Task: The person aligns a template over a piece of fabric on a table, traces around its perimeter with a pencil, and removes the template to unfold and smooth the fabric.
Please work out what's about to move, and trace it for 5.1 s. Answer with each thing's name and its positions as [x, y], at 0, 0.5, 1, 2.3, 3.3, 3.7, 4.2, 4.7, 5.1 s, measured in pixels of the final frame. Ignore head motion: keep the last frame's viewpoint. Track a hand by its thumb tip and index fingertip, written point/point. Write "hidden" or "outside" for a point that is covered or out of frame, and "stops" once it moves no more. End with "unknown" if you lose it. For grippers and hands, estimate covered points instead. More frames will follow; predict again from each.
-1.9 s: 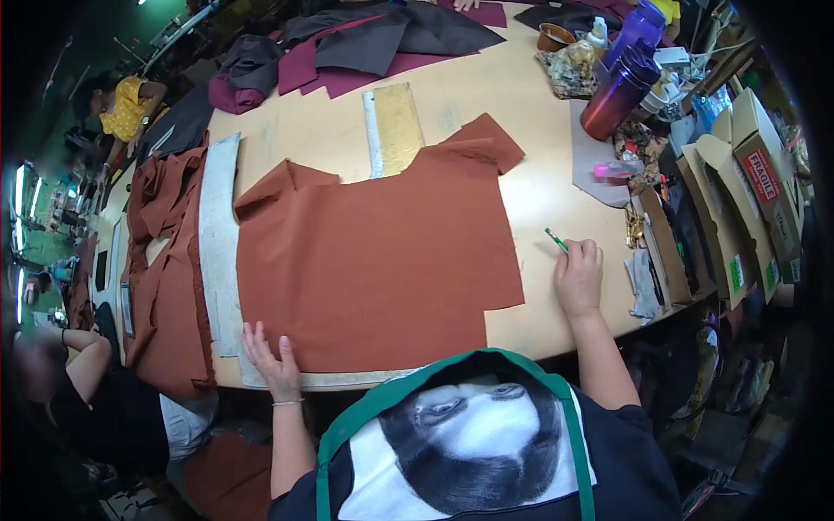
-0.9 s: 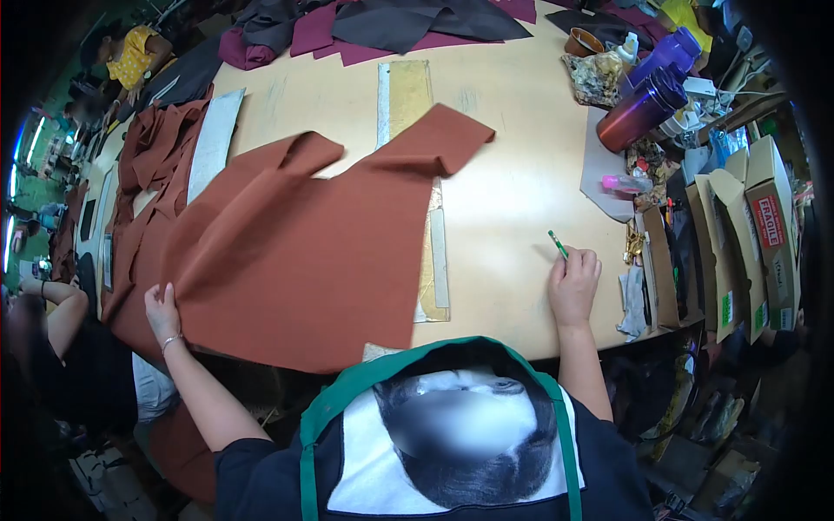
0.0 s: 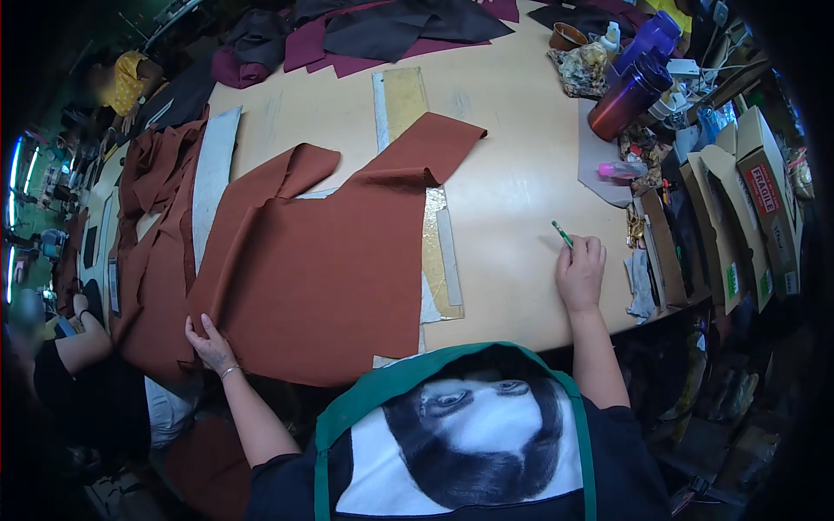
left hand: [201, 315]/[188, 317] [202, 315]/[189, 317] [202, 315]/[189, 317] [193, 313]/[199, 306] [175, 380]/[170, 377] [175, 376]/[169, 374] [176, 379]/[169, 379] [173, 403]/[167, 405] [125, 470]/[120, 480]

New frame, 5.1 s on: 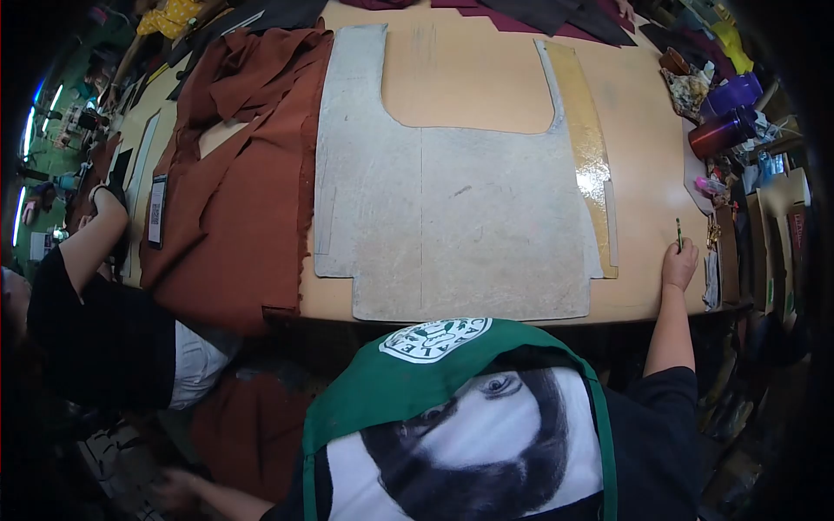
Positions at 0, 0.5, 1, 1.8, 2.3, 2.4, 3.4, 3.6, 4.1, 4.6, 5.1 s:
rust-brown fabric panel: [232, 208] [232, 208] [232, 208] [236, 195] [243, 125] [247, 80] [628, 166] [622, 161] [621, 207] [641, 270] [695, 52]
green pencil: [679, 236] [678, 237] [674, 234] [677, 236] [676, 235] [676, 236] [710, 272] [678, 249] [654, 256] [704, 339] hidden
left hand: [150, 450]/[142, 463] [289, 243]/[286, 229] [214, 189]/[200, 186] [192, 171]/[188, 173] [235, 70]/[230, 74] [319, 35]/[311, 41] [566, 112]/[552, 83] [565, 124]/[550, 97] [612, 283]/[620, 273] [581, 302]/[586, 287] unknown
right hand: [678, 243]/[681, 241] [676, 245]/[681, 242] [675, 247]/[679, 246] [676, 246]/[680, 242] [676, 246]/[680, 242] [675, 246]/[679, 243] [696, 258]/[693, 266] [670, 248]/[679, 251] [658, 292]/[664, 253] [707, 337]/[714, 326] unknown

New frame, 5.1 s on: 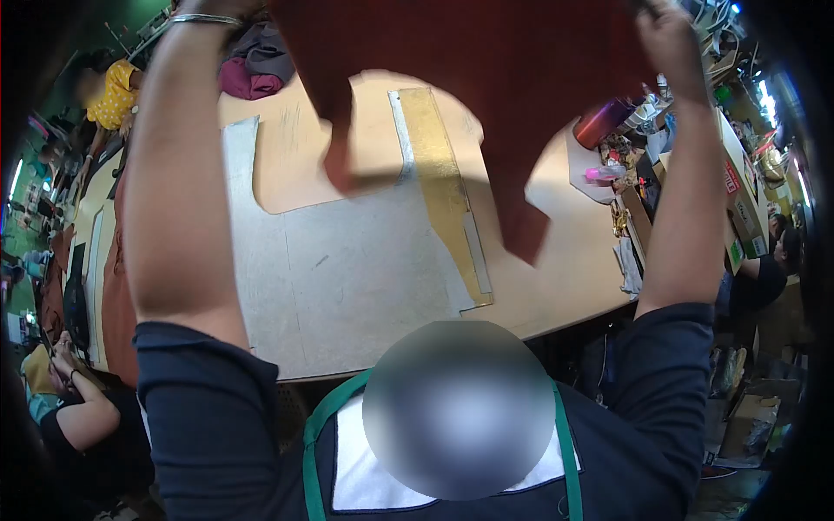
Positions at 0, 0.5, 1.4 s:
rust-brown fabric panel: [463, 52] [421, 189] [424, 258]
green pencil: [648, 9] [493, 293] [467, 343]
left hand: outside [287, 252]/[295, 239] [335, 341]/[340, 336]
right hand: [641, 10]/outside [520, 274]/[510, 259] [488, 335]/[477, 320]

